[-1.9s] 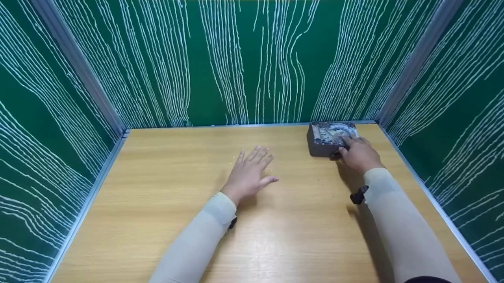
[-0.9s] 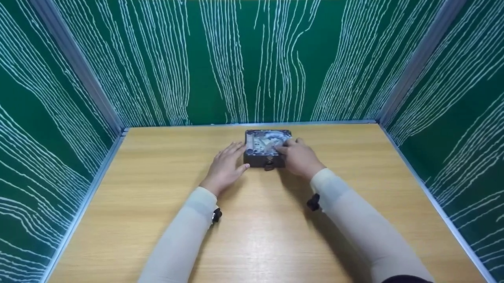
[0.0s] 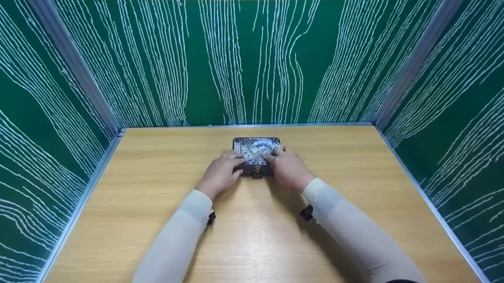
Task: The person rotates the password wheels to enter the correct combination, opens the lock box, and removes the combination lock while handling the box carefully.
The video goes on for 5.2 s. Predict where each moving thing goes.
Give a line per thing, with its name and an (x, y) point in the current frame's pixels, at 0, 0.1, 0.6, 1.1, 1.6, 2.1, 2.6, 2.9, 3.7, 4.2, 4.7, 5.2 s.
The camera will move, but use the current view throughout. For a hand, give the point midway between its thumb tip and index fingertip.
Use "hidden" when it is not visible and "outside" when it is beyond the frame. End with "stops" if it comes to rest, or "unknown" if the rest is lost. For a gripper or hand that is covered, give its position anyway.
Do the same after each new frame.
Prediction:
left hand: (255, 162) (255, 163) (252, 164) (259, 173) (266, 179) (265, 180) (265, 178) (265, 176) (265, 169) stops
right hand: (277, 158) (277, 158) (280, 158) (276, 176) (273, 182) (271, 181) (270, 178) (269, 177) (269, 170) stops

